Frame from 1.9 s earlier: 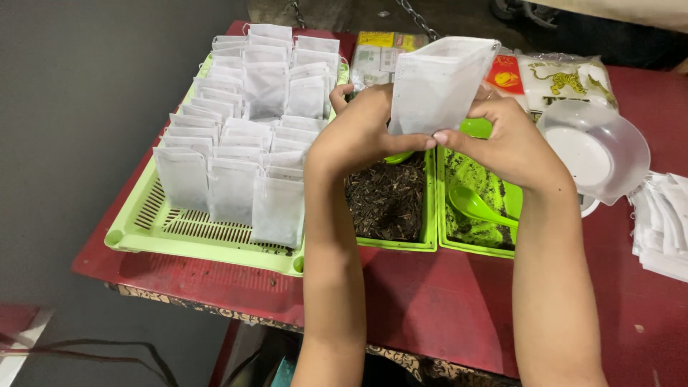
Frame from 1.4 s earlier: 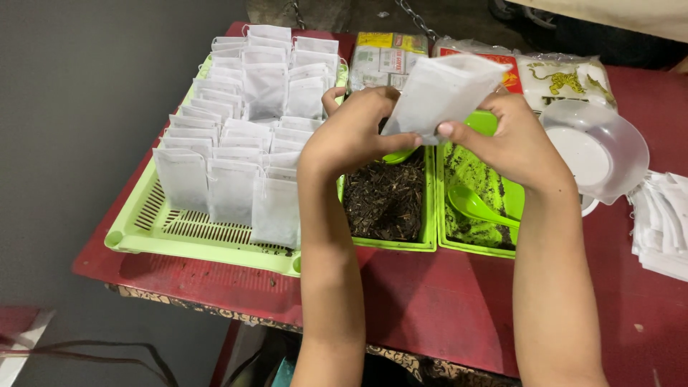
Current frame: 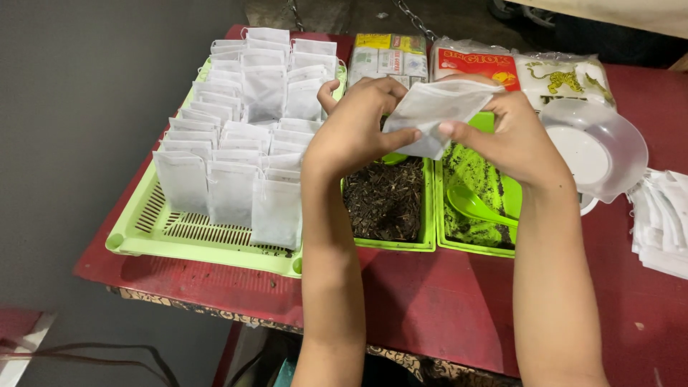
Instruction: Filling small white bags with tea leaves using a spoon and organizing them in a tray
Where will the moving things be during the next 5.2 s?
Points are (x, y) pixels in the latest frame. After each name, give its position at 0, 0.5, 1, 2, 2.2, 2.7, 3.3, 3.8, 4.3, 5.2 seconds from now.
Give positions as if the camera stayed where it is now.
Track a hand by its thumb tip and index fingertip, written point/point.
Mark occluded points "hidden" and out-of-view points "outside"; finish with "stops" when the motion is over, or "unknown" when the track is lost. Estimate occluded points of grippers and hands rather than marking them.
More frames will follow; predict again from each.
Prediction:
small white drawstring tea bag: (439, 113) (436, 105) (439, 111) (417, 106) (426, 101) (483, 93) (642, 100) (631, 110) (614, 107) (618, 108)
left hand: (421, 137)/(392, 136) (412, 103)/(402, 107) (418, 99)/(416, 105) (394, 102)/(389, 105) (396, 92)/(400, 99) (455, 83)/(456, 87) (599, 92)/(600, 97) (596, 102)/(593, 106) (580, 92)/(571, 81) (600, 87)/(570, 91)
right hand: (438, 126)/(435, 123) (471, 89)/(491, 120) (449, 128)/(456, 71) (442, 95)/(478, 124) (449, 95)/(466, 119) (505, 82)/(511, 103) (665, 99)/(667, 125) (641, 122)/(639, 128) (650, 125)/(658, 113) (641, 120)/(636, 118)

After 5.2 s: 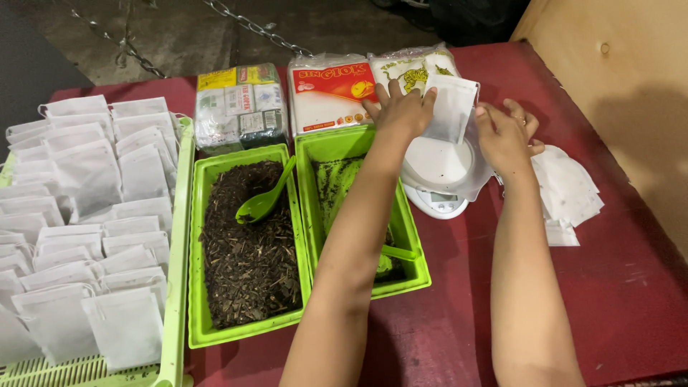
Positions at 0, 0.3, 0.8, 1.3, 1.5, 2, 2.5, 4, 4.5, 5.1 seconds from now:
small white drawstring tea bag: (450, 109) (451, 107) (454, 105) (365, 94) (269, 93) (76, 164) (68, 187) (85, 189) stops
left hand: (433, 88)/(417, 93) (439, 97)/(426, 88) (425, 103)/(424, 101) (331, 95)/(329, 90) (228, 95)/(229, 89) (32, 166)/(35, 163) (34, 194)/(28, 198) (229, 126)/(235, 120) (452, 110)/(461, 109) (525, 172)/(527, 165)
right hand: (481, 110)/(479, 107) (473, 112)/(473, 105) (471, 110)/(477, 109) (388, 95)/(397, 93) (295, 98)/(301, 95) (97, 159)/(108, 154) (94, 184)/(102, 182) (251, 142)/(238, 140) (503, 112)/(498, 111) (551, 177)/(560, 165)

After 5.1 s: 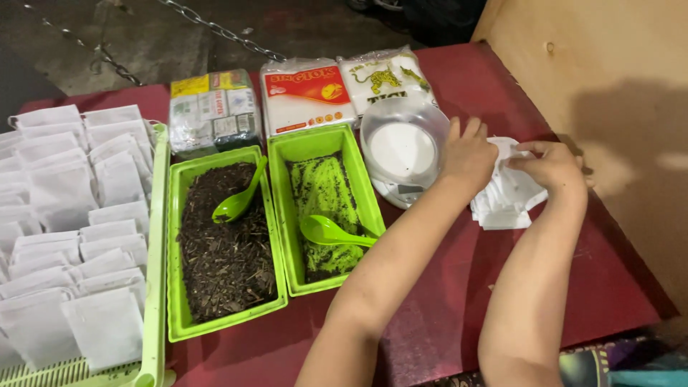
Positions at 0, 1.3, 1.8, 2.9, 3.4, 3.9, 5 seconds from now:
small white drawstring tea bag: (518, 172) (466, 83) (257, 125) (240, 177) (250, 179) (249, 174) (264, 177)
left hand: (483, 160)/(486, 153) (485, 86)/(470, 101) (265, 127)/(268, 105) (209, 169)/(206, 162) (212, 167)/(210, 159) (214, 167)/(213, 163) (226, 163)/(224, 148)
right hand: (507, 163)/(516, 152) (488, 106)/(476, 92) (274, 124)/(266, 110) (258, 159)/(261, 142) (267, 157)/(270, 146) (277, 159)/(272, 148) (267, 167)/(264, 140)

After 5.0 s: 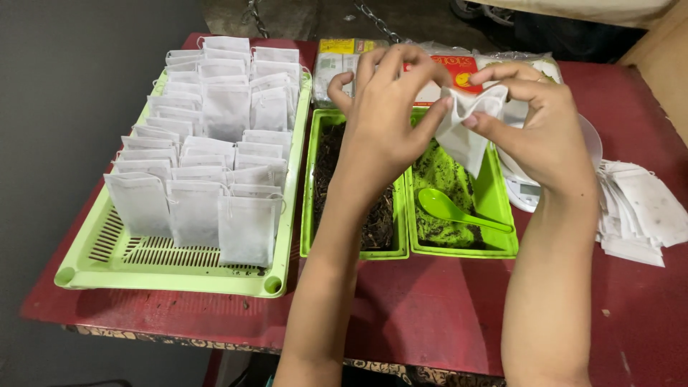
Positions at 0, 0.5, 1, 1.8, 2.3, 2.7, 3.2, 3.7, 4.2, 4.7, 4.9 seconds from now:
small white drawstring tea bag: (464, 125) (451, 123) (451, 126) (448, 132) (439, 158) (461, 124) (417, 120) (370, 111) (356, 109) (361, 110) (365, 113)
green plastic spoon: (365, 156) (365, 156) (365, 156) (365, 156) (365, 156) (365, 156) (365, 156) (365, 156) (372, 133) (366, 152) (375, 156)
left hand: (447, 101)/(447, 88) (442, 103)/(440, 94) (439, 107)/(435, 104) (454, 125)/(455, 105) (459, 136)/(440, 134) (483, 163)/(461, 104) (400, 152)/(393, 130) (359, 144)/(349, 126) (352, 130)/(335, 137) (348, 130)/(335, 138) (351, 132)/(345, 135)
right hand: (463, 118)/(469, 93) (459, 126)/(464, 94) (472, 106)/(485, 97) (474, 117)/(476, 108) (465, 130)/(460, 119) (483, 102)/(489, 92) (455, 106)/(457, 93) (410, 119)/(417, 110) (389, 123)/(421, 142) (390, 163)/(392, 166) (385, 163)/(386, 154)

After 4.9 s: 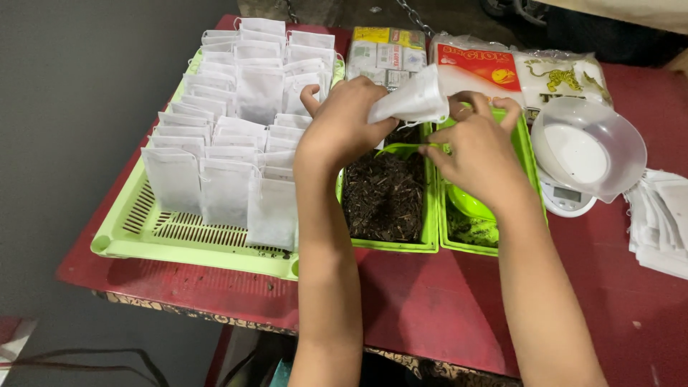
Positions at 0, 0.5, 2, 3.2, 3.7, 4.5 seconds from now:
small white drawstring tea bag: (409, 102) (392, 113) (368, 104) (379, 112) (386, 131) (395, 128)
green plastic spoon: (411, 147) (455, 130) (482, 98) (455, 128) (488, 92) (479, 86)
left hand: (392, 120)/(384, 124) (362, 128)/(364, 137) (368, 124)/(355, 130) (379, 133)/(365, 135) (367, 152)/(361, 149) (399, 144)/(369, 136)
right hand: (422, 154)/(424, 146) (487, 112)/(489, 114) (481, 101)/(485, 95) (473, 113)/(482, 118) (533, 82)/(533, 84) (492, 87)/(498, 81)

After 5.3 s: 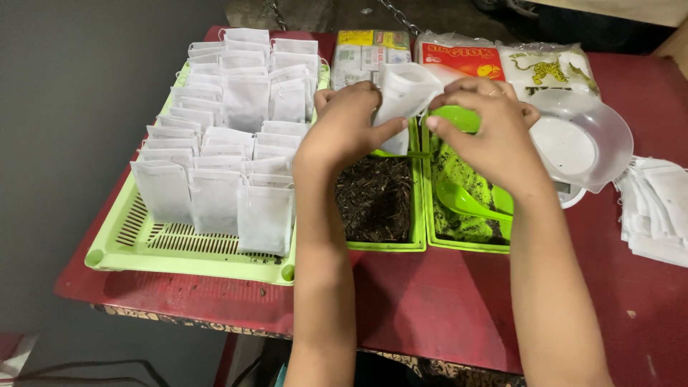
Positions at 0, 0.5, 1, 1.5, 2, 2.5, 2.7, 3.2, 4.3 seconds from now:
small white drawstring tea bag: (402, 102) (445, 102) (452, 102) (450, 90) (471, 63) (482, 64) (478, 70) (477, 54) (466, 58)
left hand: (404, 125)/(377, 118) (421, 108)/(414, 93) (419, 89)/(418, 91) (446, 135)/(445, 90) (435, 129)/(433, 110) (455, 126)/(442, 111) (454, 125)/(446, 86) (459, 108)/(444, 98) (435, 115)/(433, 108)
right hand: (434, 122)/(433, 112) (490, 83)/(492, 85) (501, 81)/(500, 76) (497, 79)/(497, 63) (475, 103)/(488, 95) (466, 109)/(493, 115) (463, 112)/(466, 101) (458, 108)/(465, 102) (457, 116)/(450, 106)

